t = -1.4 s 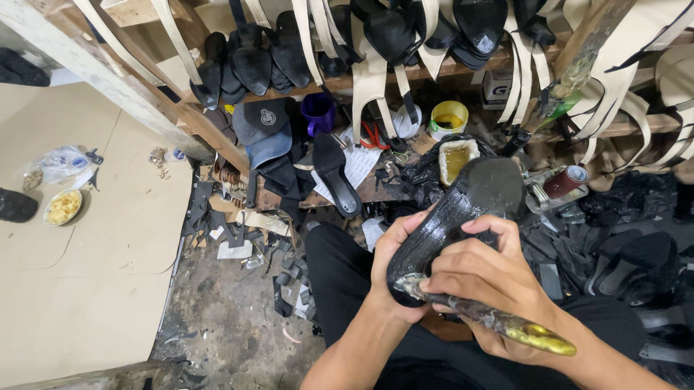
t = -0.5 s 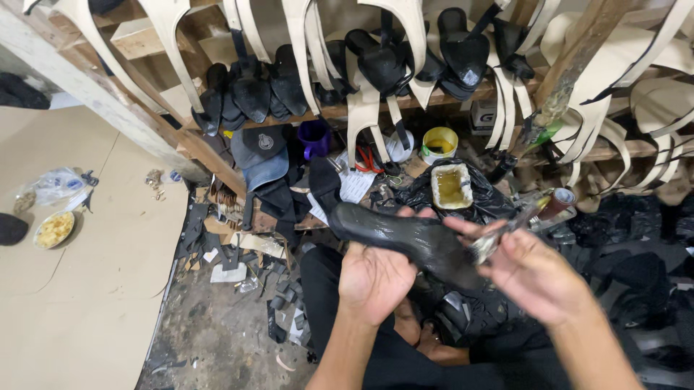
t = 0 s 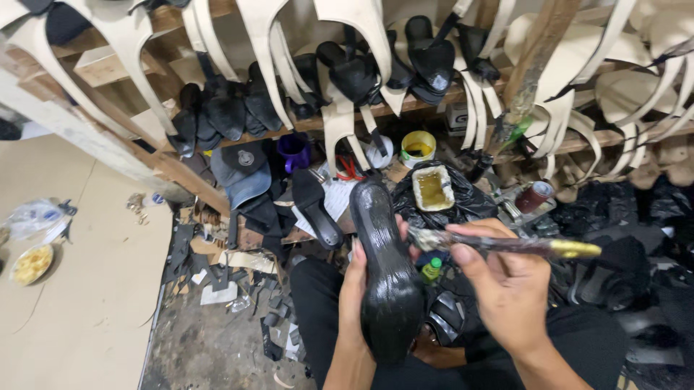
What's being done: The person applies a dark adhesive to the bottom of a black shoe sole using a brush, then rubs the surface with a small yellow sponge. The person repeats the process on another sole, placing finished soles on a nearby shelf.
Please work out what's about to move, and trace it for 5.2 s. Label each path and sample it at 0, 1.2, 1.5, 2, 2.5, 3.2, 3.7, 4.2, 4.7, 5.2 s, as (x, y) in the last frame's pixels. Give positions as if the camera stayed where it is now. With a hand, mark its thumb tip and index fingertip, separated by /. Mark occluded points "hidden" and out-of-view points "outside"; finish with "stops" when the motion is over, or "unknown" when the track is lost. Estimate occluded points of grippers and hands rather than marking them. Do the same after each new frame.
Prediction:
black shoe sole: (386, 271) (405, 289) (408, 291) (401, 288) (404, 292) (389, 281) (392, 281) (362, 300) (380, 285) (409, 278)
yellow-tipped glue brush: (504, 245) (471, 268) (449, 275) (453, 249) (458, 234) (484, 221) (442, 219) (451, 181) (467, 177) (466, 222)
left hand: (352, 243)/(387, 219) (374, 261)/(397, 238) (379, 260)/(401, 236) (375, 258)/(397, 241) (374, 260)/(400, 236) (359, 256)/(389, 236) (365, 254)/(391, 233) (337, 266)/(373, 248) (360, 264)/(382, 244) (391, 271)/(398, 234)
right hand: (454, 248)/(450, 230) (424, 243)/(428, 225) (422, 250)/(422, 230) (422, 256)/(420, 240) (426, 222)/(430, 208) (435, 227)/(434, 211) (418, 228)/(411, 216) (441, 193)/(448, 189) (455, 191)/(466, 189) (430, 228)/(428, 210)

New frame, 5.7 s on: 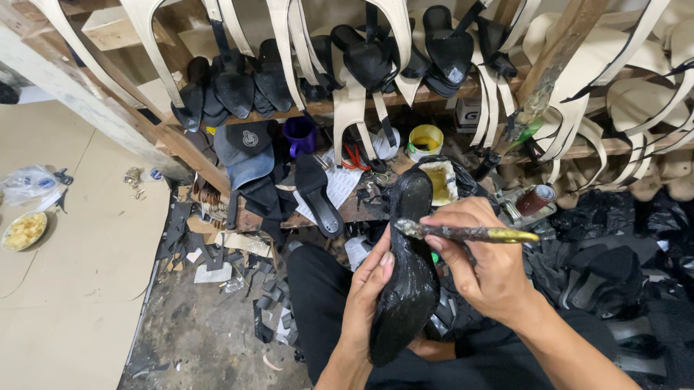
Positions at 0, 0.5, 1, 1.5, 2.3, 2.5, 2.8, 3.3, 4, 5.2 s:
black shoe sole: (409, 265) (390, 252) (389, 244) (380, 249) (411, 267) (413, 269) (410, 270) (407, 272) (409, 282) (481, 278)
yellow-tipped glue brush: (466, 233) (458, 293) (461, 307) (414, 362) (482, 241) (477, 256) (465, 267) (476, 278) (542, 253) (586, 256)
left hand: (388, 259)/(397, 227) (371, 245)/(377, 209) (367, 233)/(369, 200) (363, 227)/(376, 199) (389, 257)/(403, 222) (388, 263)/(406, 225) (383, 259)/(400, 223) (381, 258)/(397, 225) (381, 273)/(400, 231) (454, 264)/(458, 238)
right hand: (432, 238)/(431, 220) (422, 288)/(420, 268) (415, 297)/(415, 279) (407, 337)/(393, 318) (453, 217)/(457, 205) (448, 221)/(453, 208) (438, 242)/(437, 220) (439, 249)/(441, 226) (497, 246)/(497, 228) (549, 244)/(554, 230)

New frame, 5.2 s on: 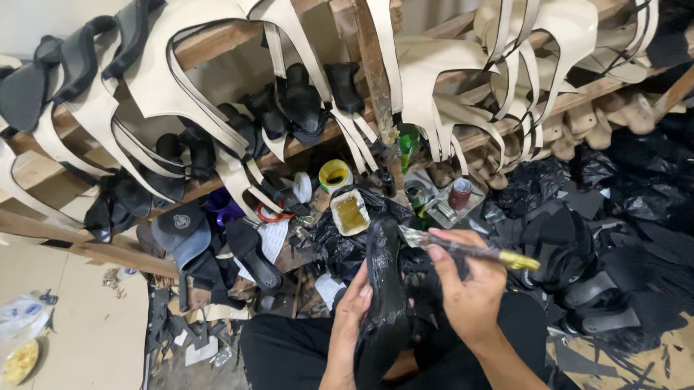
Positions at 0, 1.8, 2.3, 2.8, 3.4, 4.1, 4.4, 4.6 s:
black shoe sole: (385, 298) (238, 131) (204, 5) (203, 31) (203, 31) (203, 31) hidden hidden
black shoe sole: (253, 255) (253, 255) (253, 255) (253, 255) (263, 238) (262, 247) (266, 316) (278, 336)
yellow-tipped glue brush: (468, 249) (426, 224) hidden hidden (448, 266) (432, 219) (391, 195) (391, 198)
left hand: (364, 291)/(376, 260) (245, 193)/(252, 144) (203, 6)/outside (292, 213)/(277, 187) (295, 249)/(263, 246) (258, 272)/(250, 260) (245, 334)/(270, 305) (255, 352)/(273, 326)
right hand: (435, 247)/(436, 233) (442, 218)/(427, 210) unknown

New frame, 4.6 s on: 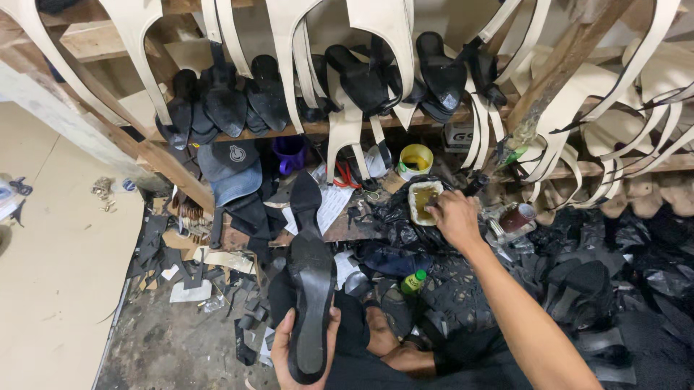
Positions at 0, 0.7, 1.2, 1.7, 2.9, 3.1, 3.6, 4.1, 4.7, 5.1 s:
black shoe sole: (310, 303) (370, 282) (398, 251) (406, 246) (420, 251) (417, 251) (418, 250) (417, 250) (421, 256) (449, 280)
yellow-tipped glue brush: (450, 200) (530, 181) (443, 311) (460, 270) (464, 277) (462, 287) (472, 285) (465, 308) (516, 260) (512, 203)
left hand: (286, 313)/(306, 292) (341, 283)/(358, 254) (367, 253)/(382, 216) (375, 240)/(389, 209) (379, 244)/(398, 213) (378, 242)/(397, 211) (380, 242)/(397, 211) (379, 242)/(398, 210) (382, 236)/(414, 215) (390, 238)/(437, 236)
right hand: (428, 210)/(439, 208) (483, 203)/(478, 194) (416, 291)/(421, 275) (428, 263)/(429, 247) (429, 282)/(423, 267) (426, 293)/(420, 278) (435, 282)/(432, 267) (418, 312)/(416, 292) (470, 285)/(460, 272) (520, 200)/(491, 191)

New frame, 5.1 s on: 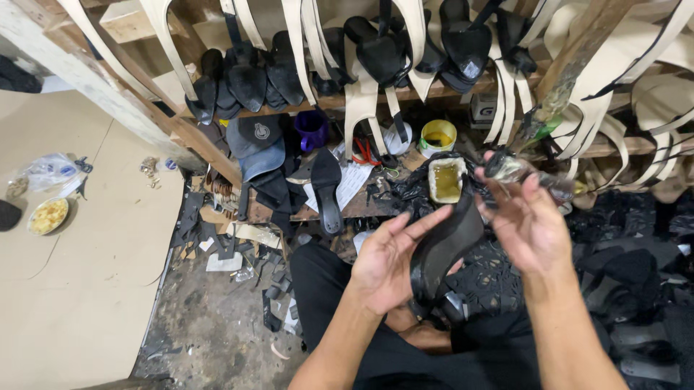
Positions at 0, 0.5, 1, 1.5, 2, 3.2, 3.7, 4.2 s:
black shoe sole: (445, 247) (430, 236) (412, 219) (419, 244) (425, 245) (426, 278) (407, 265) (403, 260)
yellow-tipped glue brush: (534, 179) (542, 186) (561, 219) (537, 254) (530, 244) (496, 245) (494, 240) (466, 277)
left hand: (402, 213)/(451, 212) (403, 229)/(433, 213) (396, 231)/(389, 195) (422, 262)/(410, 222) (435, 268)/(428, 230) (399, 264)/(419, 228) (377, 248)/(406, 231) (377, 244)/(403, 228)
right hand: (542, 176)/(512, 167) (550, 188)/(514, 173) (555, 226)/(530, 201) (462, 247)/(468, 228) (455, 233)/(459, 213) (437, 227)/(440, 210) (443, 236)/(439, 214) (429, 260)/(424, 235)

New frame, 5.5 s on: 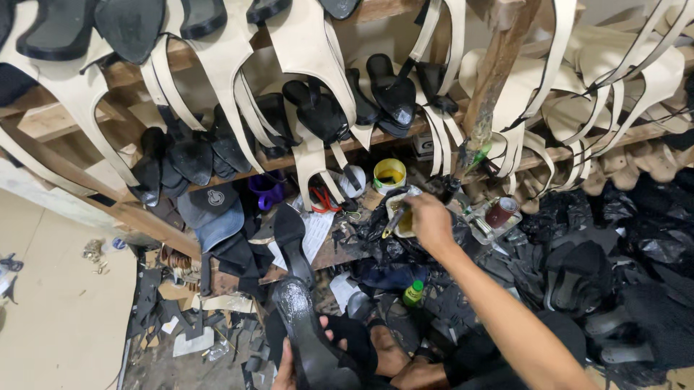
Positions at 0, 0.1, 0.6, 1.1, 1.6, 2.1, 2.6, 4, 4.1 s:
black shoe sole: (309, 338) (310, 337) (332, 328) (359, 314) (362, 328) (375, 318) (376, 315) (308, 321) (308, 322)
small dark bottle: hidden hidden (470, 192) (438, 265) (450, 275) (424, 270) (431, 270) hidden hidden
left hand: (283, 342)/(315, 321) (285, 337)/(318, 320) (305, 318)/(343, 303) (338, 289)/(377, 282) (333, 307)/(376, 299) (345, 302)/(383, 283) (344, 302)/(392, 284) (276, 326)/(309, 295) (276, 326)/(306, 295)
right hand: (418, 206)/(416, 196) (437, 200)/(445, 188) (451, 190)/(465, 179) (439, 269)/(430, 232) (452, 258)/(437, 242) (439, 252)/(419, 238) (441, 247)/(419, 236) (335, 207)/(351, 199) (339, 204)/(355, 201)

